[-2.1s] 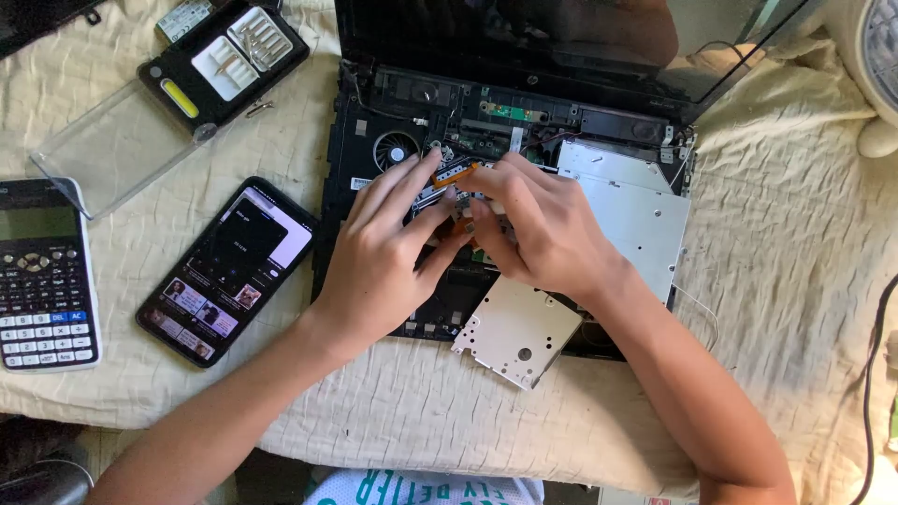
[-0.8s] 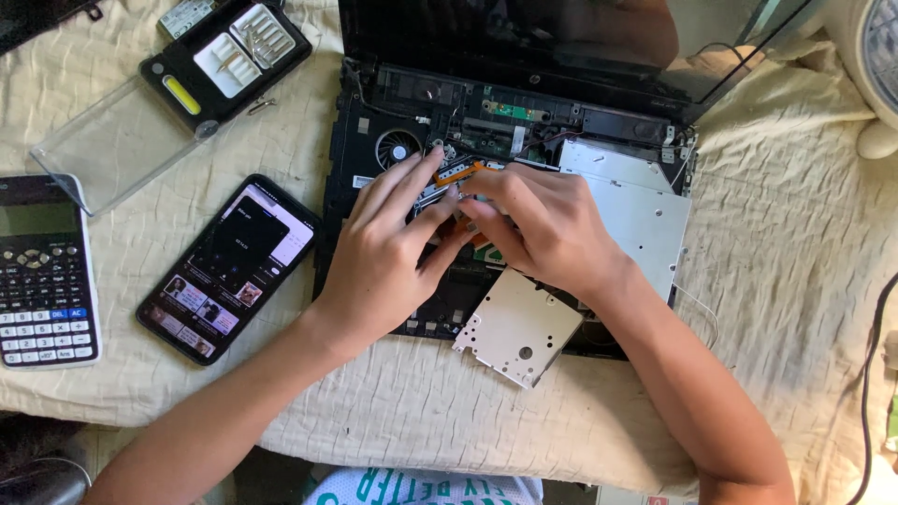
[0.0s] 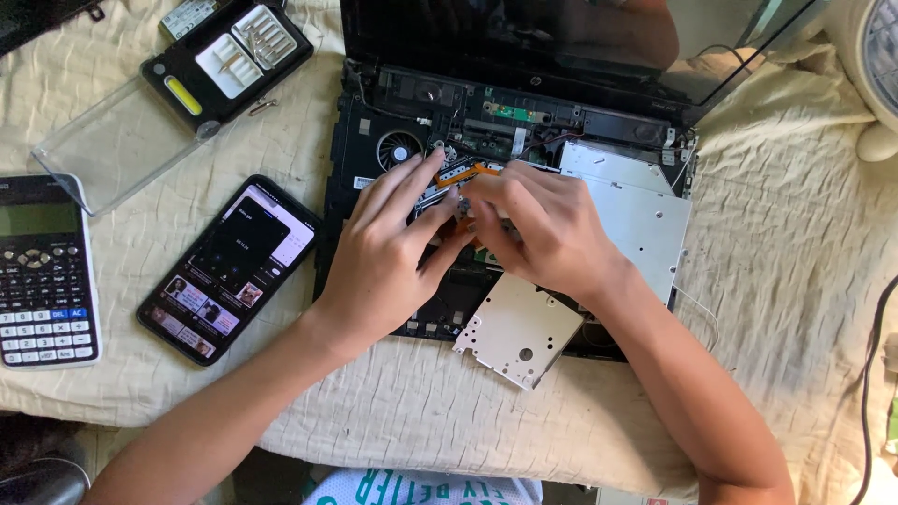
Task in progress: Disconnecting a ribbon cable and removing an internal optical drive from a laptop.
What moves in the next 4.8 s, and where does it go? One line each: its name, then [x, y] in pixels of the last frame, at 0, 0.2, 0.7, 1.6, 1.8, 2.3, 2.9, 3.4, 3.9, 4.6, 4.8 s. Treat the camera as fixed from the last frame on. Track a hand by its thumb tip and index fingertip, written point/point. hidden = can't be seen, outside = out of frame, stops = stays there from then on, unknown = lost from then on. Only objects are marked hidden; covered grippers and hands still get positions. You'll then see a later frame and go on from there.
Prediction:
right hand: [480, 196]/[473, 195] [474, 202]/[477, 199] [510, 180]/[498, 188] [498, 172]/[485, 169] [496, 174]/[485, 173] [471, 200]/[480, 179] [485, 186]/[487, 176] [470, 208]/[480, 180] [485, 188]/[482, 179] stops

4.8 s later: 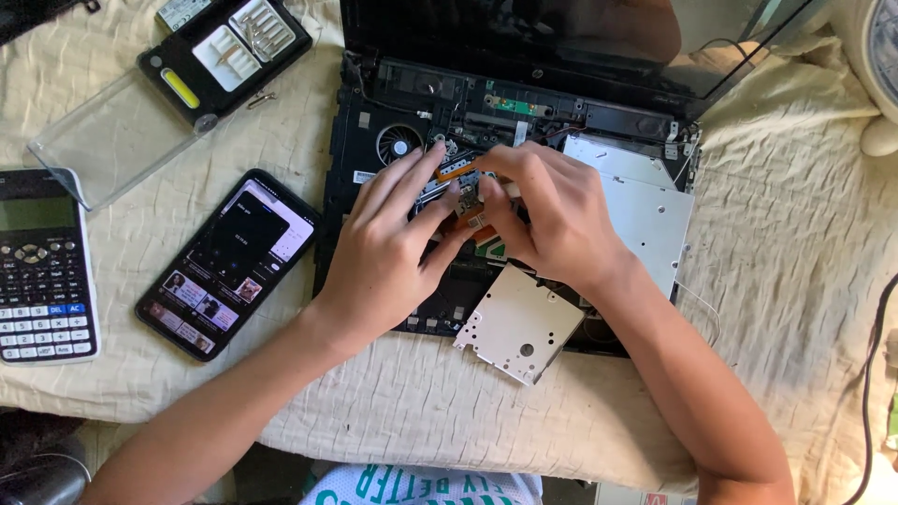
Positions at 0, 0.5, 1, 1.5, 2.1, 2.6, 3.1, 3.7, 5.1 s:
small white screwdriver: [511, 189] [513, 193] [517, 189] [513, 195] [511, 199] [511, 198] [515, 194] [677, 97] [516, 187]
right hand: [489, 179]/[485, 167] [483, 185]/[489, 163] [494, 180]/[488, 161] [493, 179]/[483, 169] [491, 183]/[478, 176] [491, 182]/[480, 173] [497, 178]/[486, 166] [697, 81]/[710, 77] [473, 193]/[498, 188]

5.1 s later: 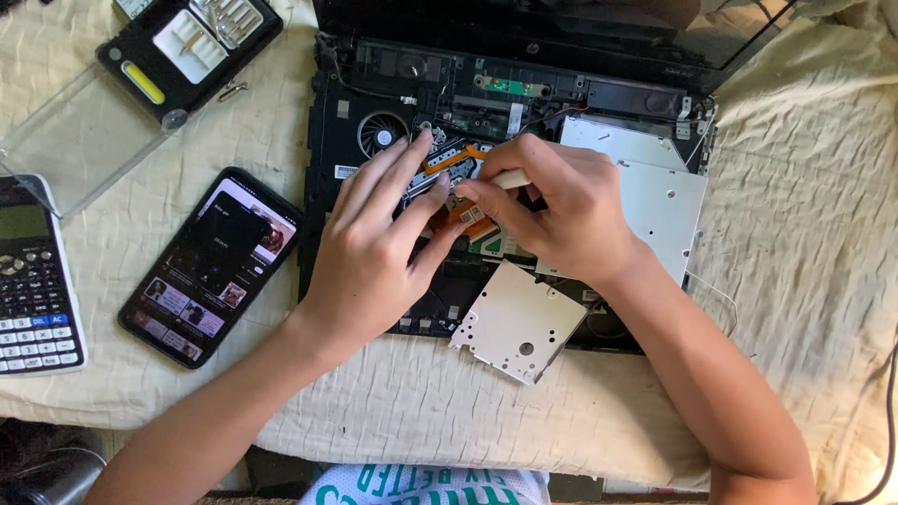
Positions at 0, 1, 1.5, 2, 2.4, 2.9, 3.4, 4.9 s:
small white screwdriver: [509, 180] [496, 182] [499, 184] [501, 185] [499, 188] [499, 189] [502, 187] [499, 195]
right hand: [463, 188]/[490, 181] [467, 183]/[469, 158] [471, 184]/[458, 180] [481, 182]/[476, 160] [484, 177]/[472, 164] [488, 173]/[472, 173] [486, 172]/[474, 171] [473, 184]/[480, 160]

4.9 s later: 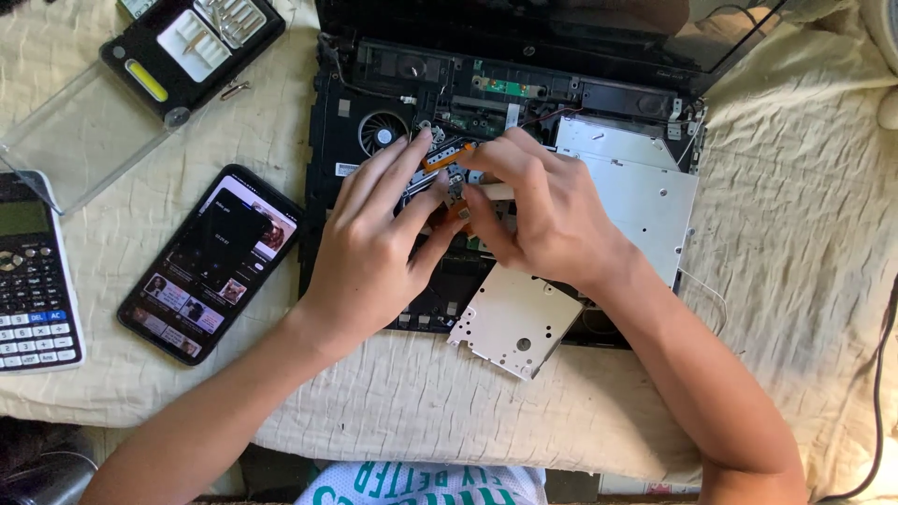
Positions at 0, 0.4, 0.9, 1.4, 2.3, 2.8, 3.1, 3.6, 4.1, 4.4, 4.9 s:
small white screwdriver: [495, 192] [492, 193] [492, 194] [517, 207] hidden hidden hidden hidden hidden hidden hidden
left hand: [460, 213]/[447, 180] [461, 213]/[448, 180] [447, 206]/[444, 178] [453, 211]/[446, 179] [440, 202]/[447, 178] [427, 200]/[446, 175] [429, 200]/[444, 176] [454, 217]/[442, 178] stops
right hand: [470, 181]/[478, 158] [470, 181]/[463, 170] [461, 184]/[471, 177] [503, 205]/[494, 210] [457, 228]/[461, 223] [457, 226]/[439, 214] [452, 237]/[439, 225] [445, 243]/[460, 236] [449, 242]/[479, 250] [440, 247]/[470, 245] [482, 234]/[488, 236]

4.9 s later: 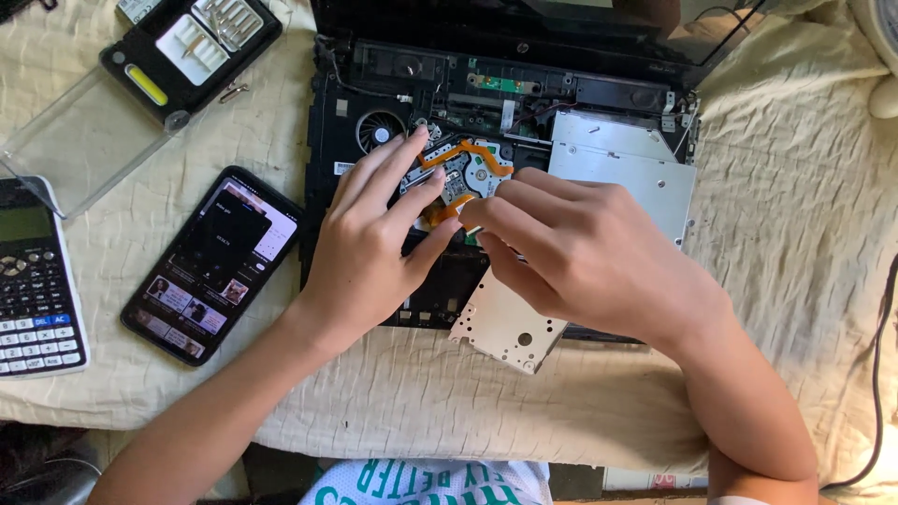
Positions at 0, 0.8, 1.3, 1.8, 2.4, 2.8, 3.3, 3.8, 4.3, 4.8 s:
left hand: [456, 213]/[443, 175] [461, 216]/[443, 173] [463, 223]/[442, 174] [459, 215]/[442, 176] [467, 221]/[462, 165] [456, 218]/[483, 174] [469, 221]/[486, 177] [480, 231]/[486, 179] stops
right hand: [481, 228]/[487, 230] [470, 245]/[457, 229] [466, 248]/[472, 241] [464, 239]/[453, 225] [510, 218]/[496, 214] [506, 239]/[523, 238] [503, 240]/[508, 229] [481, 254]/[500, 247] [486, 244]/[503, 243] [498, 247]/[479, 230]

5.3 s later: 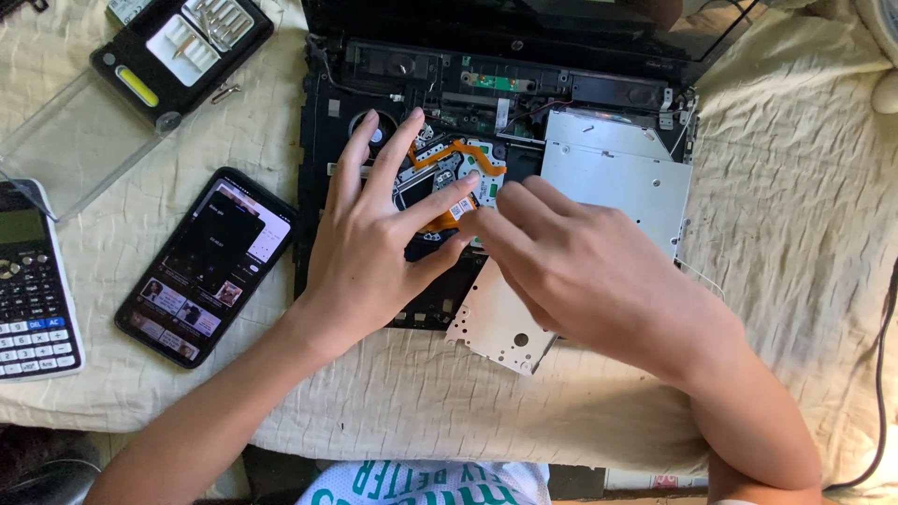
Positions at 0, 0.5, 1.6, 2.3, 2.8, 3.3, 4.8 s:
left hand: [467, 231]/[477, 177] [470, 233]/[476, 178] [468, 230]/[475, 178] [473, 240]/[402, 117] [474, 236]/[403, 117] [473, 240]/[400, 120] [469, 234]/[392, 124]
right hand: [497, 243]/[479, 231] [496, 244]/[489, 241] [480, 252]/[489, 235] [472, 256]/[487, 235] [491, 250]/[474, 241] [460, 253]/[470, 238] [395, 160]/[399, 149]

